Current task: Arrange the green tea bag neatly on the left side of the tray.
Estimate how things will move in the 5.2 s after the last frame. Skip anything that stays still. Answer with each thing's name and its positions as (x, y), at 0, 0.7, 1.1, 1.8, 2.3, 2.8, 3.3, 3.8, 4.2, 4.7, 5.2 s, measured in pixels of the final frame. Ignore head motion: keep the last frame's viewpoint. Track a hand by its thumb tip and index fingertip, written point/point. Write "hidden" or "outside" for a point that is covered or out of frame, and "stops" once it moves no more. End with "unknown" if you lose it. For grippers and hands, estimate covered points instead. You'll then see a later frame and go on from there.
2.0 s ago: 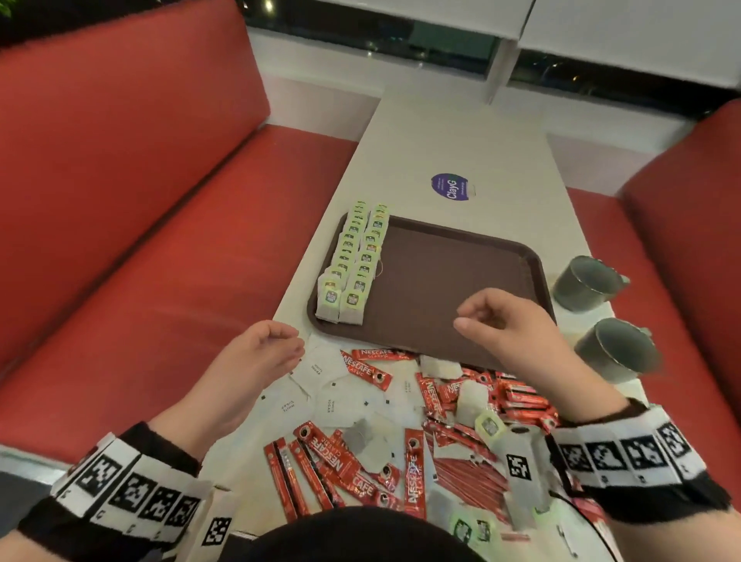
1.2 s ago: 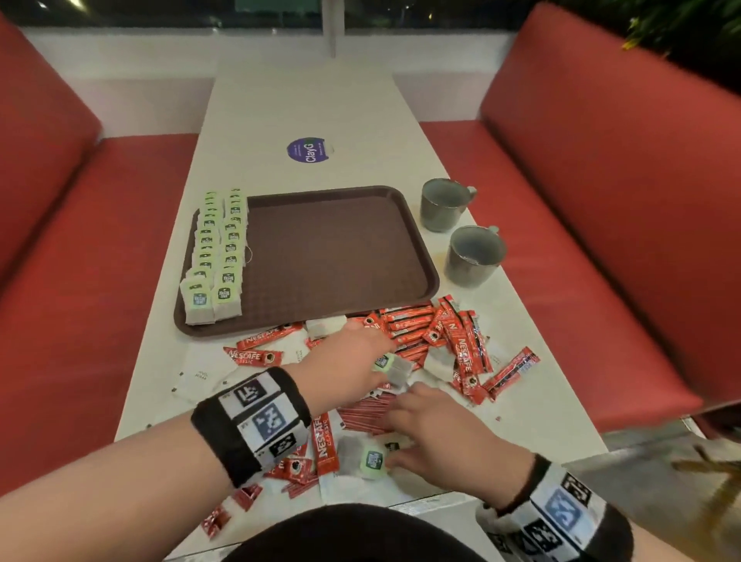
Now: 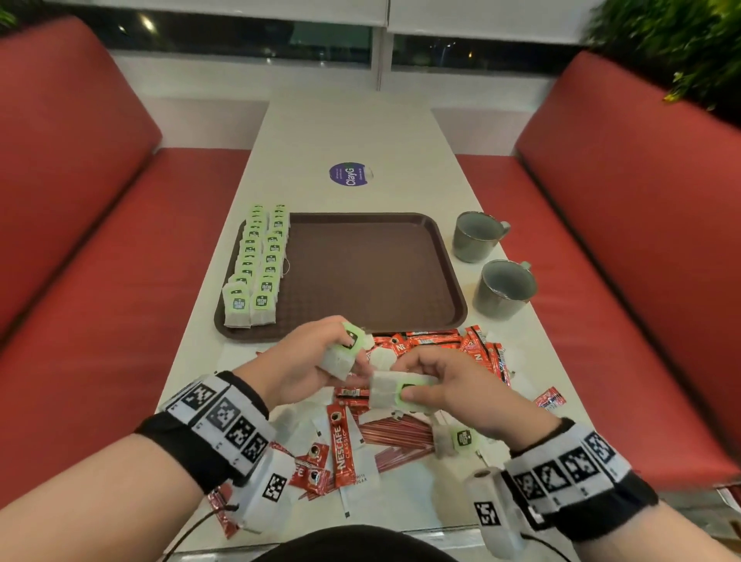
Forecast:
green tea bag: (342, 351) (262, 347) (186, 348) (183, 333) (191, 327) (197, 321) (205, 327) (207, 324) (227, 315) (236, 307) (246, 305)
green tea bag: (399, 390) (276, 351) (254, 300) (246, 309) (250, 301) (240, 295) hidden hidden hidden hidden hidden
green tea bag: (390, 395) (296, 324) (209, 351) (205, 329) (212, 323) (217, 316) (249, 293) (247, 308) stops
left hand: (354, 340)/(356, 336) (294, 342)/(305, 338) (213, 349)/(225, 348) (210, 333)/(221, 326) (216, 326)/(227, 321) (218, 318)/(232, 312) (210, 316)/(215, 306) (218, 315)/(222, 308) (244, 313)/(243, 299) (227, 310)/(237, 306) (236, 311)/(238, 316)
right hand: (399, 395)/(391, 380) (309, 331)/(311, 332) (283, 291)/(281, 295) (264, 315)/(268, 302) (272, 306)/(273, 294) (248, 288)/(257, 294) (267, 296)/(269, 296) (274, 290)/(276, 292) (236, 306)/(235, 303) (246, 298)/(246, 298) (266, 313)/(262, 308)

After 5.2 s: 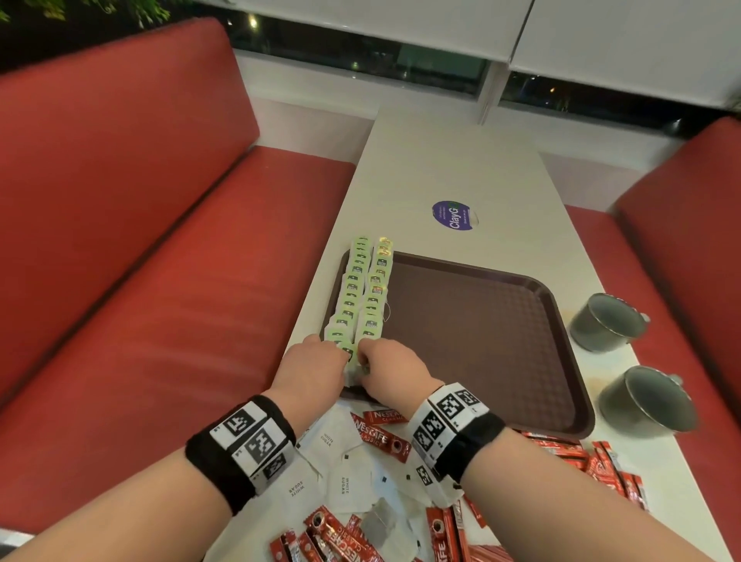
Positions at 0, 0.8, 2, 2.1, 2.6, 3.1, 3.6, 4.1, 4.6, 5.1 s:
green tea bag: hidden hidden (501, 481) (504, 485) (464, 425) (345, 370) (337, 343) (343, 361) stops
green tea bag: hidden hidden (606, 541) (605, 539) (620, 511) (429, 384) (364, 366) (367, 373) stops
green tea bag: hidden hidden (453, 427) (453, 427) (453, 427) (453, 427) (453, 427) (453, 427) (447, 428) (436, 428)
green tea bag: (387, 528) (387, 528) (387, 528) (387, 528) (387, 528) (387, 528) (387, 528) (387, 528) (387, 528) (400, 548)
left hand: (338, 362)/(337, 365) (338, 355)/(332, 359) (511, 524)/(503, 477) (500, 508)/(503, 481) (471, 435)/(465, 446) (344, 357)/(343, 356) (332, 340)/(332, 332) (335, 355)/(331, 351) (338, 362)/(338, 335) outside/(412, 537)
right hand: (367, 370)/(363, 363) (367, 363)/(372, 359) outside/(594, 523) outside/(592, 526) (621, 505)/(627, 520) (431, 388)/(431, 383) (371, 369)/(367, 355) (436, 355)/(441, 344) (451, 435)/(445, 416) (451, 438)/(440, 437)

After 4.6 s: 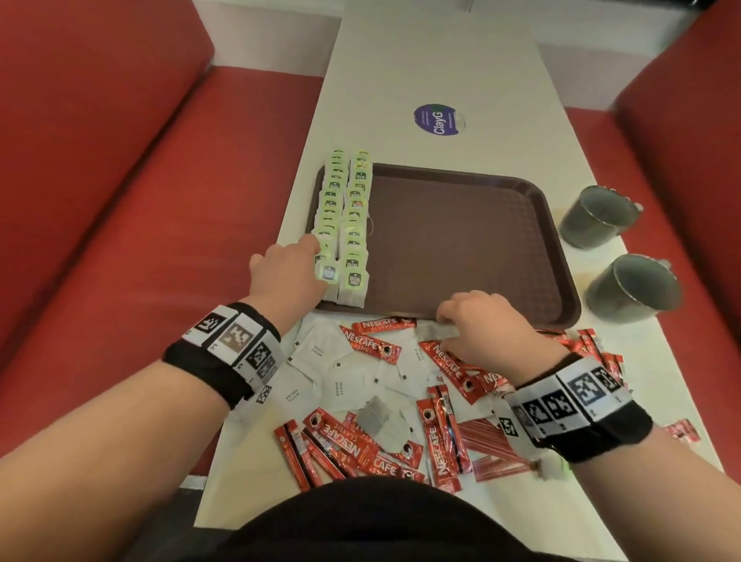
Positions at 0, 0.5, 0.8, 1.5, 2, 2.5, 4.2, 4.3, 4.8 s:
green tea bag: (435, 330) (424, 331) (429, 335) (432, 318) (382, 271) (353, 285) stops
green tea bag: (381, 422) (394, 433) (401, 439) (390, 422) (325, 273) (327, 278) (323, 272) stops
left hand: (321, 278)/(318, 251) (392, 460)/(405, 424) (398, 449)/(407, 428) (396, 409)/(398, 414) (315, 257)/(318, 255) (325, 278)/(326, 242) (315, 255)/(309, 242) (319, 252)/(311, 240) (322, 256)/(315, 244)
right hand: (438, 334)/(433, 319) (439, 337)/(429, 339) (438, 341)/(425, 332) (439, 312)/(443, 331) (378, 266)/(381, 268) (350, 295)/(354, 269) unknown

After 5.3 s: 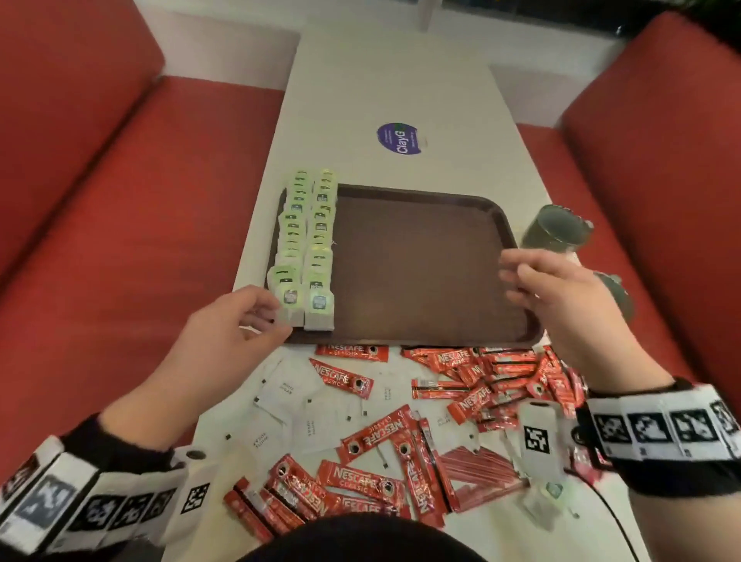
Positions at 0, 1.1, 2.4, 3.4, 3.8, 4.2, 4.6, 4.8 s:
green tea bag: (546, 497) (562, 513) (289, 305) (290, 310) (290, 305) (320, 305) stops
left hand: (289, 326)/(285, 311) (517, 487)/(518, 451) (228, 474)/(229, 452) (285, 327)/(300, 324) (290, 317)/(287, 324) (296, 293)/(291, 256) (284, 275)/(278, 247) (282, 275)/(277, 247)
right hand: (520, 270)/(504, 257) (543, 515)/(550, 467) (299, 305)/(310, 310) (319, 310)/(325, 302) (308, 316)/(323, 297) (316, 309)/(328, 274) (314, 241)/(326, 254) (330, 238)/(326, 255)

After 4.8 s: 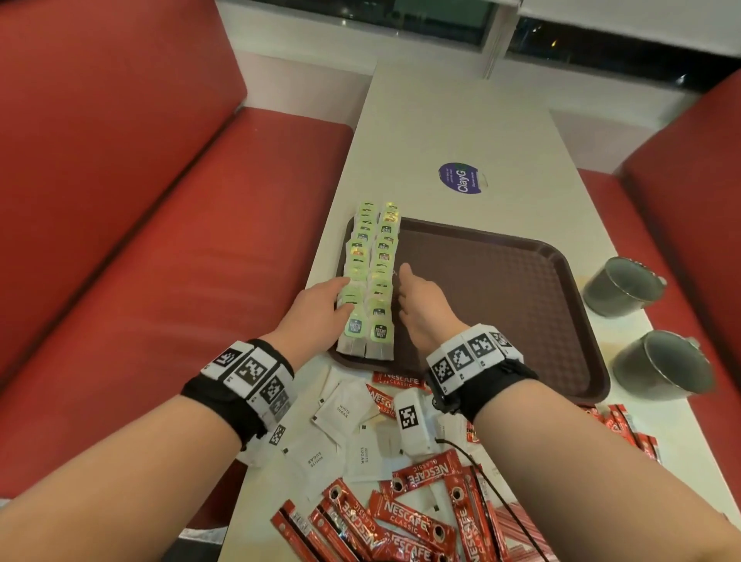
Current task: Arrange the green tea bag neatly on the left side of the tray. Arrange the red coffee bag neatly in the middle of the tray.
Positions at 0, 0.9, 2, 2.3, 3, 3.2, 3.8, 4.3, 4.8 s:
bunch of red coffee sachets: hidden (571, 473) (566, 445) (570, 448) (549, 368) (612, 417) (538, 373) (425, 317) (421, 330)
small bunch of red coffee sachets: hidden (655, 475) (636, 451) (660, 457) (684, 425) (677, 415) hidden hidden hidden
red Nescafe sachet: hidden hidden hidden hidden hidden hidden hidden (513, 386) (485, 388)
left hand: (350, 300)/(347, 273) (435, 490)/(449, 455) (579, 475)/(570, 432) (594, 474)/(577, 447) (588, 362)/(585, 369) (705, 432)/(662, 415) (560, 344)/(572, 361) (437, 289)/(447, 291) (457, 354)/(454, 352)
right hand: (399, 270)/(390, 284) (602, 542)/(587, 506) (630, 473)/(626, 456) (647, 472)/(656, 465) (657, 435)/(634, 412) (619, 406)/(605, 406) (564, 429)/(591, 352) (519, 417)/(515, 427) (505, 402)/(503, 410)

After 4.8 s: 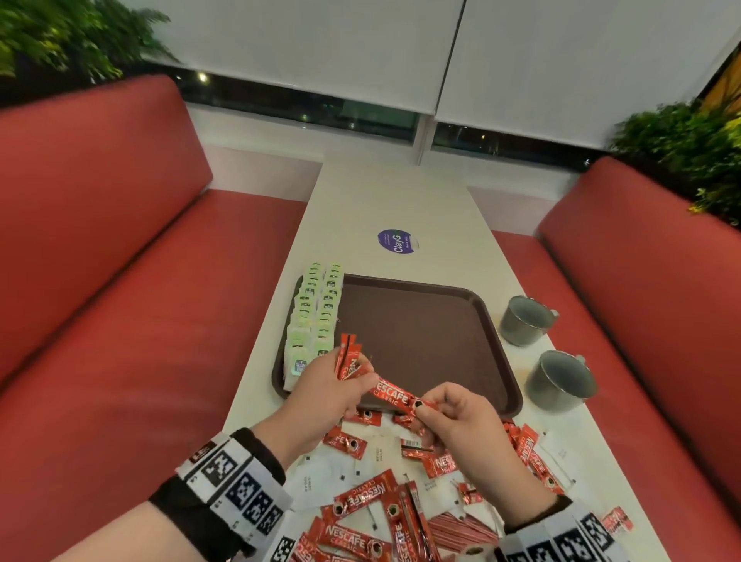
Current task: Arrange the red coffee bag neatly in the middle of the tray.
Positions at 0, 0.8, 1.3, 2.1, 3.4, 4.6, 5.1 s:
bunch of red coffee sachets: (347, 357) (285, 365) (301, 360) (325, 343) (318, 364) (314, 347) (308, 358)
red Nescafe sachet: (396, 396) (371, 284) (360, 286) stops
red Nescafe sachet: hidden (294, 362) (309, 353) (337, 329) (363, 290) (360, 283) (360, 283)
red Nescafe sachet: hidden hidden hidden hidden (321, 355) (345, 327) (370, 290)
left hand: (376, 373)/(373, 371) (305, 347)/(318, 352) (317, 334)/(331, 344) (334, 311)/(340, 303) (329, 324)/(336, 330) (334, 318)/(332, 311) (318, 339)/(325, 325)
right hand: (418, 411)/(415, 417) (392, 282)/(385, 281) (384, 282)/(382, 279) (333, 349)/(350, 359) (369, 292)/(378, 303) (364, 336)/(363, 338) (388, 289)/(386, 289)

